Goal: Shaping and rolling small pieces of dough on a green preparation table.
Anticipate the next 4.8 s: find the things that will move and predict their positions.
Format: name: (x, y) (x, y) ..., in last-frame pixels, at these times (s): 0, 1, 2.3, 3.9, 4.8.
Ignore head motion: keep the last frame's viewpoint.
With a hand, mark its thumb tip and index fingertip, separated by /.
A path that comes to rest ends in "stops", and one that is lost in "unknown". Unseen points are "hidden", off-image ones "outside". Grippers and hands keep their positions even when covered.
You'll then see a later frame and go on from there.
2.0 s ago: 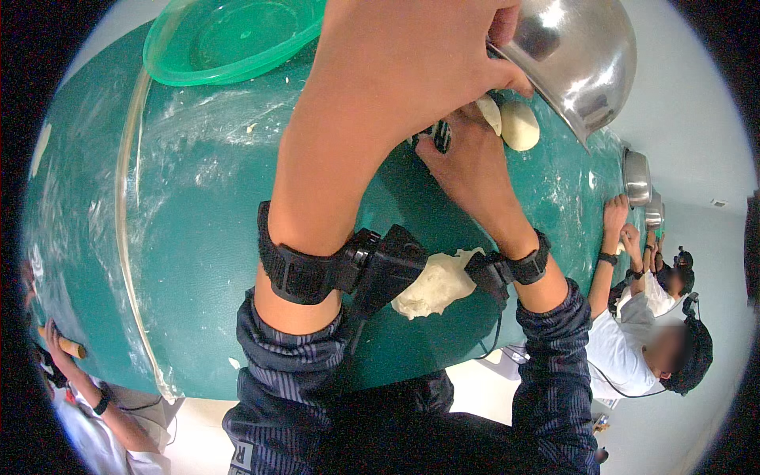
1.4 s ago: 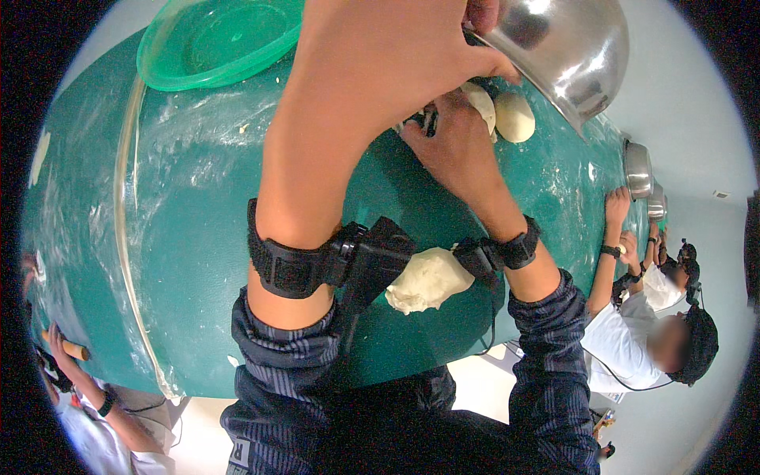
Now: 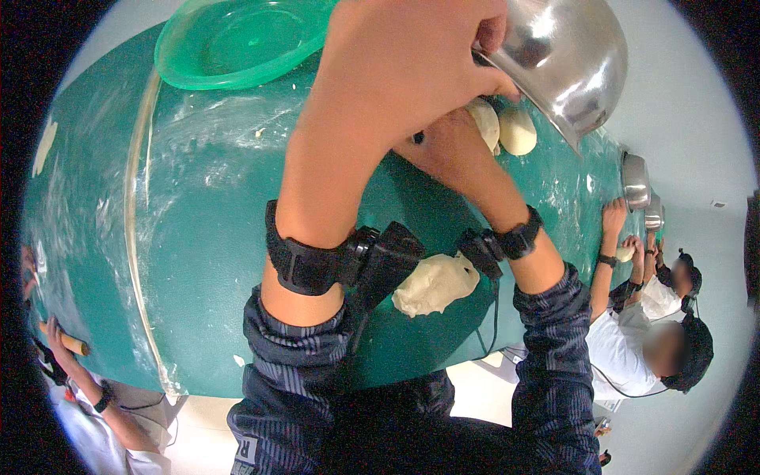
large stainless steel bowl: (556, 59) (522, 39) (481, 113) stops
lump of pale dough: (436, 284) (436, 284) (436, 284) (436, 284) (414, 296)
left hand: (493, 81)/(474, 49) (486, 91)/(471, 53) (470, 94)/(431, 82) (462, 89)/(418, 77) (466, 88)/(423, 79)
right hand: (400, 125)/(409, 114) (405, 146)/(419, 140) (483, 283)/(502, 281) (450, 327)/(461, 315) (370, 358)/(402, 307)

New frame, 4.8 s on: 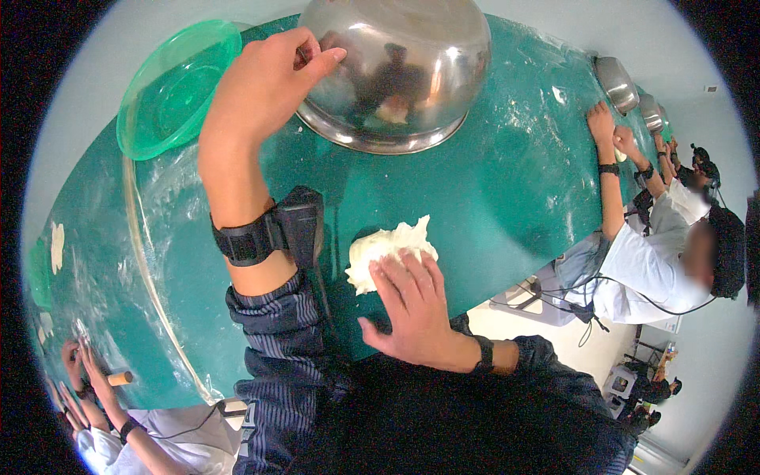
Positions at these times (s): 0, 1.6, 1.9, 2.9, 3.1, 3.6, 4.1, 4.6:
lump of pale dough: (388, 253) (395, 249) (395, 249) (387, 247) (393, 248) (395, 244) (397, 246) (450, 235)
left hand: (338, 55)/(306, 67) (316, 60)/(293, 71) (315, 63)/(291, 72) (319, 61)/(294, 71) (319, 62)/(293, 71) (323, 62)/(293, 72) (321, 70)/(291, 82) (322, 67)/(289, 94)
right hand: (364, 323)/(372, 265) (461, 201)/(473, 204) (462, 202)/(469, 199) (408, 234)/(416, 234) (418, 231)/(424, 226) (376, 296)/(394, 264) (362, 277)/(347, 248) (468, 236)/(471, 216)

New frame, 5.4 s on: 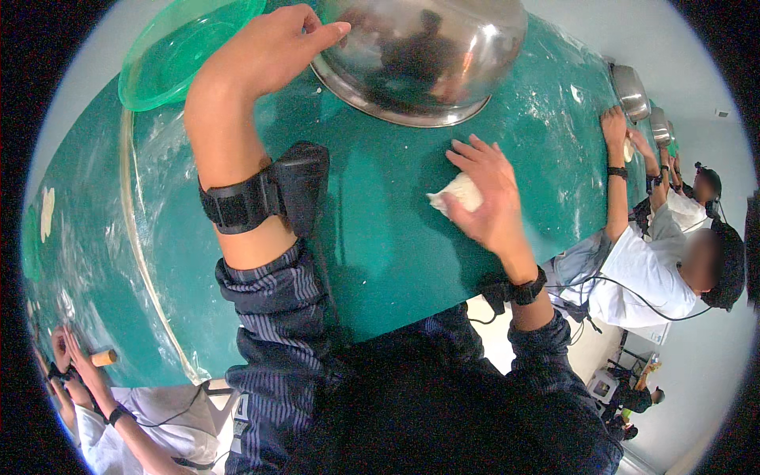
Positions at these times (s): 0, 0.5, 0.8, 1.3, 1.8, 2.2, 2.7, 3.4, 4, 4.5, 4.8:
lump of pale dough: (461, 195) (435, 253) (413, 282) (539, 238) (471, 213) (442, 228) (459, 257) (488, 220) (682, 418) (478, 127) (465, 119)
left hand: (343, 30)/(312, 42) (332, 34)/(305, 49) (325, 27)/(298, 41) (317, 34)/(289, 48) (336, 38)/(305, 48) (333, 36)/(307, 46) (327, 37)/(298, 48) (336, 40)/(305, 48) (333, 27)/(297, 47) (361, 41)/(327, 53) (330, 38)/(297, 53)
right hand: (446, 195)/(454, 156) (470, 256)/(483, 227) (403, 308)/(408, 264) (507, 242)/(555, 229) (459, 260)/(473, 203) (446, 211)/(462, 182) (451, 265)/(461, 238) (474, 223)/(483, 198) (679, 400)/(694, 391) (502, 205)/(527, 174) (444, 127)/(480, 101)

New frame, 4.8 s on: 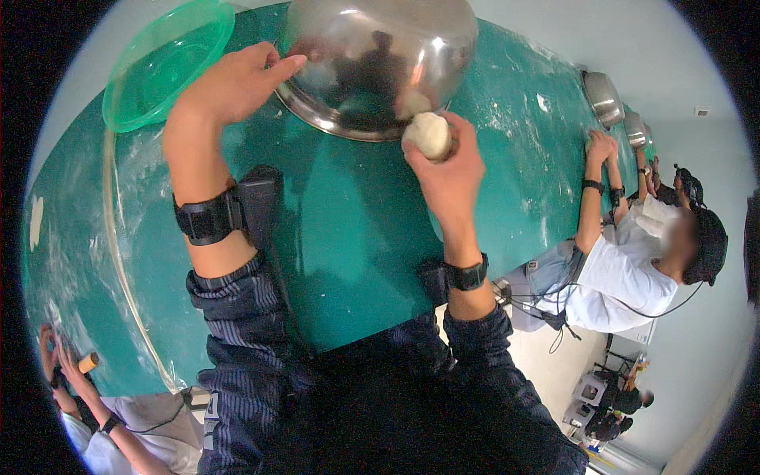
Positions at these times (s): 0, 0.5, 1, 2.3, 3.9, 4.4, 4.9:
lump of pale dough: (429, 135) (626, 235) (455, 211) (452, 198) hidden (434, 188) (430, 191)
left hand: (301, 61)/(274, 74) (407, 50)/(404, 10) (413, 59)/(407, 22) (393, 85)/(387, 45) (396, 48)/(388, 27) unknown
right hand: (408, 144)/(444, 117) (660, 259)/(660, 211) (427, 286)/(459, 233) (385, 251)/(405, 185) (409, 234)/(426, 185) (409, 187)/(437, 140) (412, 190)/(426, 142)

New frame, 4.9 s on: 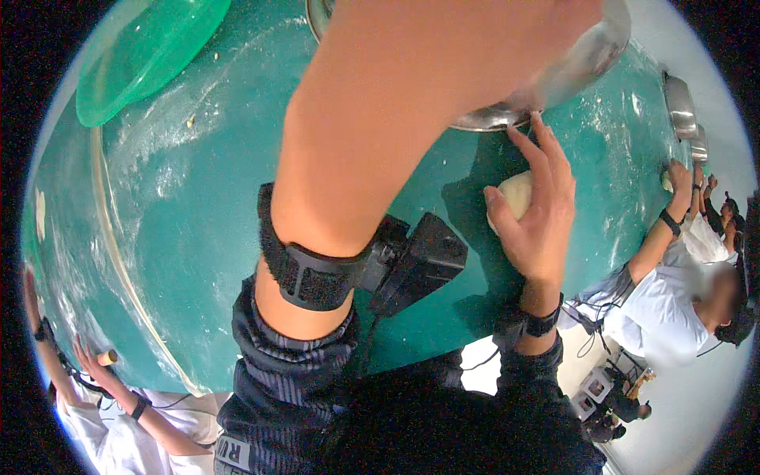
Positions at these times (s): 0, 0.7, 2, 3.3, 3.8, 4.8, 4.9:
lump of pale dough: (514, 199) (514, 205) (514, 198) (520, 233) (558, 247) (548, 243) (556, 239)
left hand: outside outside (418, 386)/(205, 36) (378, 272)/(295, 183) (565, 268)/(544, 200) (502, 336)/(502, 329) (509, 335)/(508, 326)
right hand: (490, 192)/(518, 132) (490, 199)/(512, 149) (489, 191)/(507, 157) (495, 233)/(517, 186) (539, 265)/(576, 233) (557, 240)/(571, 211) (562, 243)/(564, 215)

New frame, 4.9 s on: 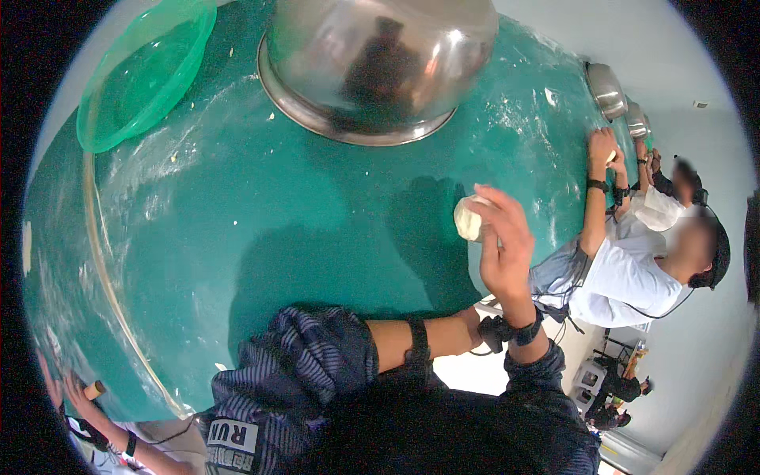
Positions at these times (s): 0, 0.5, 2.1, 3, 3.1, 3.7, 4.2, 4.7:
lump of pale dough: (474, 218) (441, 196) (403, 219) (340, 202) (341, 200) (337, 211) (372, 225) (366, 233)
left hand: (465, 323)/(462, 315) (463, 330)/(461, 321) (403, 242)/(411, 189) (352, 179)/(346, 181) (350, 174)/(352, 163) (345, 217)/(335, 168) (379, 249)/(372, 185) (380, 194)/(367, 149)
right hand: (482, 222)/(475, 196) (417, 207)/(424, 144) (435, 137)/(419, 162) (385, 157)/(390, 168) (386, 154)/(391, 167) (382, 150)/(385, 159) (384, 144)/(383, 149) (406, 142)/(402, 156)

